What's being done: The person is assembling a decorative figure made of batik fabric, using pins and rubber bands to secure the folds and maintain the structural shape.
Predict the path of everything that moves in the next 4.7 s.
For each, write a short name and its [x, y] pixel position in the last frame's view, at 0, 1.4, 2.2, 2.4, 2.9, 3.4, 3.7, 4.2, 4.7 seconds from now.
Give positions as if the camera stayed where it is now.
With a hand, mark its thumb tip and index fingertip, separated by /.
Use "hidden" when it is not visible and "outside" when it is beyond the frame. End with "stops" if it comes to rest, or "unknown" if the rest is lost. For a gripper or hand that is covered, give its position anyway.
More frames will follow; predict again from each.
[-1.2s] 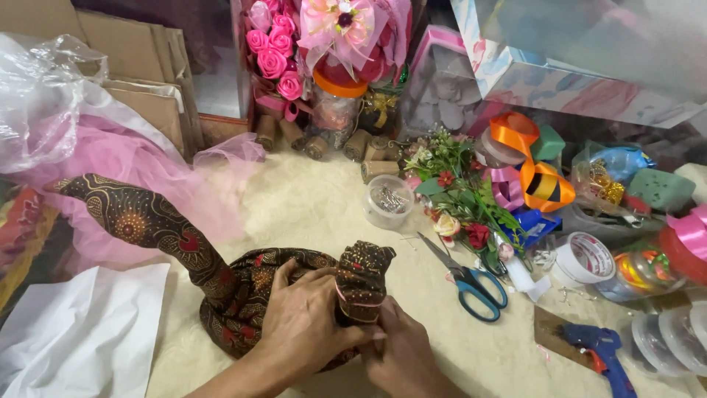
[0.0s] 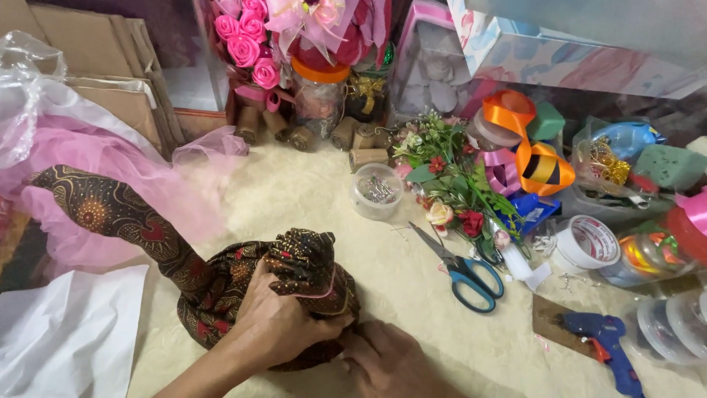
left hand: [342, 322]/[336, 291] [324, 332]/[337, 314] [327, 335]/[343, 318] [324, 327]/[340, 318] [326, 327]/[340, 318] [329, 331]/[342, 319] stops
right hand: [346, 363]/[341, 348] [369, 324]/[348, 308] [403, 241]/[402, 237] [404, 249]/[405, 247] [379, 303]/[374, 300] [376, 301]/[369, 295] [367, 295]/[364, 293] [360, 297]/[362, 295] [356, 298]/[354, 297]

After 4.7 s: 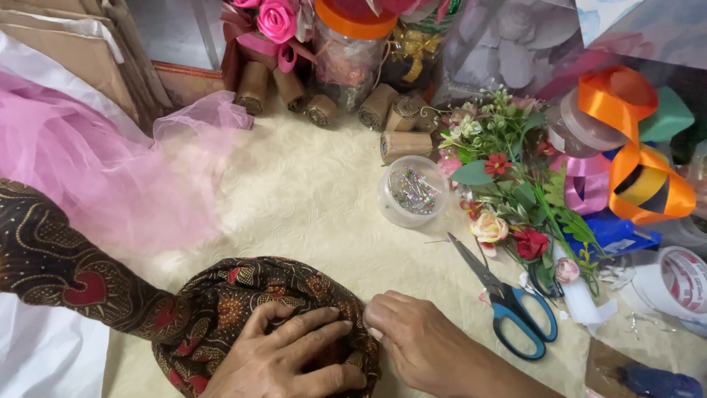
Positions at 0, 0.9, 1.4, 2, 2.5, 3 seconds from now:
left hand: [341, 386]/[357, 372] [340, 386]/[355, 371] [350, 392]/[344, 370] [353, 386]/[328, 368] [339, 387]/[360, 374] [343, 383]/[361, 372]
right hand: [379, 337]/[377, 336] [368, 338]/[371, 347] [372, 346]/[376, 345] [365, 353]/[363, 350] [376, 346]/[368, 350] [367, 344]/[370, 348]

